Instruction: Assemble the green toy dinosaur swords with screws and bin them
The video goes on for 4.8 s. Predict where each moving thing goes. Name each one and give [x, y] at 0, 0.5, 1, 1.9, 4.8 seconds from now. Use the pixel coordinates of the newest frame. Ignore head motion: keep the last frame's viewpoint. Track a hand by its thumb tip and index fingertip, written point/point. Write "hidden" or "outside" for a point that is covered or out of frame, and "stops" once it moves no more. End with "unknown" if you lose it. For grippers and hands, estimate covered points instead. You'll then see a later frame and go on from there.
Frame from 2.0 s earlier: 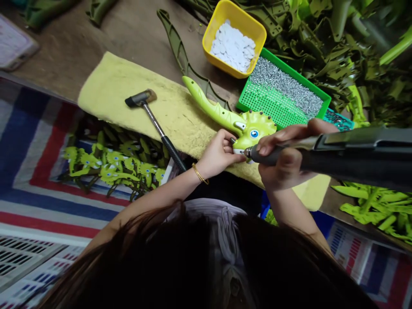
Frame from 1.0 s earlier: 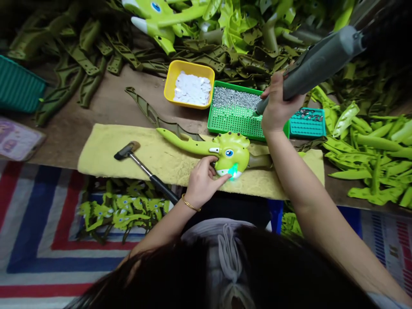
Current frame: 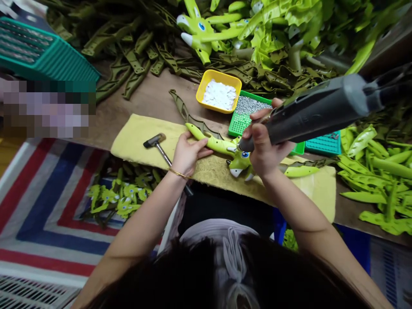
gray electric screwdriver: [306, 113] [334, 78] [290, 69] [257, 93] [311, 148]
assembled green dinosaur toy sword: [239, 157] [245, 158] [245, 159] [233, 156] [84, 218]
left hand: [208, 139]/[200, 133] [211, 142]/[206, 139] [214, 144]/[207, 140] [214, 144]/[207, 141] [85, 231]/[62, 228]
right hand: [253, 129]/[255, 123] [273, 96]/[287, 75] [263, 82]/[269, 81] [224, 113]/[236, 91] unknown

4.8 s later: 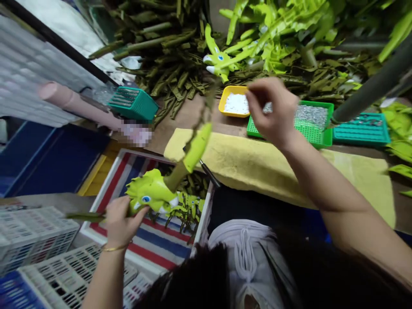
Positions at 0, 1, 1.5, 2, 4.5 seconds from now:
assembled green dinosaur toy sword: [151, 193] [178, 151] [183, 154] [172, 170] hidden
small black-handled hammer: [207, 172] [207, 172] [207, 172] [207, 157] [234, 163]
small white plastic cap: hidden [184, 160] [184, 169] [184, 176] hidden
left hand: [151, 204]/[140, 200] [176, 171]/[190, 177] [179, 177]/[190, 183] [170, 188]/[172, 197] unknown

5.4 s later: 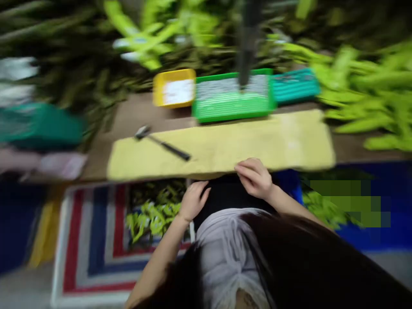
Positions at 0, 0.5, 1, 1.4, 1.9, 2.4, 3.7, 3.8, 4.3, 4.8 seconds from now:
lime green hollow dinosaur half shell: hidden hidden hidden [333, 121] [270, 131] [262, 128] [262, 127] [262, 127] [264, 134] [263, 137]
small LED battery module: hidden hidden hidden hidden hidden [271, 112] [269, 117] [269, 118] [272, 123] [273, 139]
left hand: [208, 189]/[209, 184] [251, 181]/[260, 176] [261, 180]/[268, 177] [304, 114]/[302, 120] [253, 114]/[249, 108] [262, 122]/[253, 107] [263, 122]/[254, 109] [263, 122]/[254, 109] [266, 133]/[260, 118] [268, 132]/[262, 120]
right hand: [246, 173]/[241, 168] [316, 191]/[319, 193] unknown

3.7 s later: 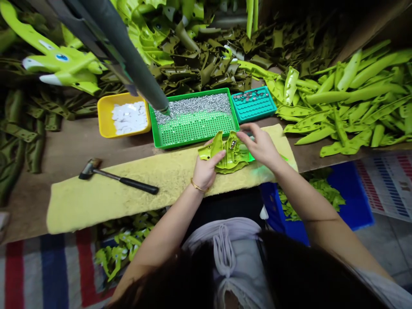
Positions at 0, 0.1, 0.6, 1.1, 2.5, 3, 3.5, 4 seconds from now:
lime green hollow dinosaur half shell: [229, 154] [228, 154] [230, 161] [229, 164] [228, 155] [233, 153] [232, 153] [229, 156]
small LED battery module: [233, 145] [233, 146] [237, 151] [240, 167] [229, 169] [231, 167] [234, 166] hidden
left hand: [227, 151]/[219, 135] [227, 152]/[219, 135] [231, 164]/[226, 144] [234, 159]/[227, 147] [69, 141]/[48, 130] [210, 170]/[209, 156] [212, 170]/[212, 154] [214, 166]/[217, 154]
right hand: [235, 137]/[238, 131] [237, 135]/[237, 132] [244, 141]/[240, 136] [245, 169]/[240, 167] [232, 171]/[231, 168] [233, 165]/[231, 163] [235, 160]/[231, 153] [228, 158]/[224, 150]

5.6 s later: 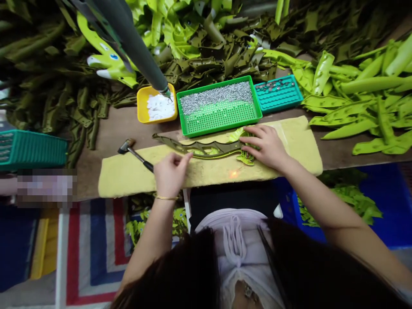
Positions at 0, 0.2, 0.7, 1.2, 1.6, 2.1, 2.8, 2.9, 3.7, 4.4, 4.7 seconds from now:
lime green hollow dinosaur half shell: [242, 144] [245, 140] [250, 140] stops
left hand: [199, 153]/[192, 162] [251, 166]/[251, 161] [249, 143]/[245, 142] [243, 149]/[247, 148] [242, 149]/[246, 151] [238, 157]/[240, 152] [243, 163]/[244, 157] [242, 165]/[244, 157] [246, 153]/[241, 155] [245, 152]/[241, 156] [240, 155]/[238, 154]
right hand: [242, 148]/[239, 140] [252, 140]/[248, 131] [239, 156]/[248, 138] [248, 149]/[247, 147] [247, 152]/[245, 151] [245, 154]/[246, 158] [256, 158]/[254, 157] [259, 158]/[255, 156] [253, 162]/[252, 159] [250, 161]/[248, 163] [258, 127]/[262, 127]

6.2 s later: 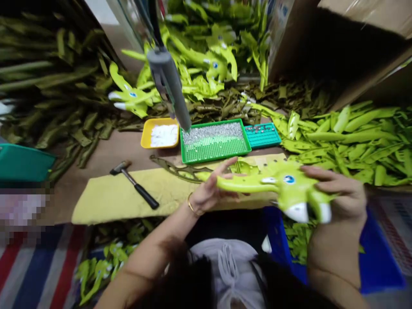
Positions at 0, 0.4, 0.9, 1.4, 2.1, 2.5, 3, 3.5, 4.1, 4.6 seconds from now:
lime green hollow dinosaur half shell: [239, 168] [239, 168] hidden hidden hidden hidden [226, 184] [225, 180] [251, 174] [231, 183]
dark olive curved plastic blade: [187, 173] [187, 173] [187, 173] [187, 173] [187, 173] [187, 173] [163, 158] [163, 184] [162, 185] [165, 172]
lime green dinosaur face half shell: [286, 185] [240, 169] [229, 173] [228, 172] [231, 171] [231, 172] [223, 175] [225, 174] [256, 170] [227, 179]
left hand: [217, 169]/[239, 161] [208, 164]/[212, 167] [195, 190]/[193, 188] [195, 189]/[194, 189] [195, 189]/[194, 187] [195, 187]/[195, 186] [187, 171]/[188, 174] [211, 189]/[212, 178] [213, 183]/[216, 173] [202, 186]/[210, 175]
right hand: [332, 193]/[322, 184] [256, 184]/[252, 155] [245, 176]/[239, 158] [243, 182]/[237, 158] [245, 180]/[240, 160] [243, 181]/[238, 161] [253, 165]/[251, 178] [245, 182]/[242, 169] [218, 181]/[219, 176] [306, 103]/[316, 100]

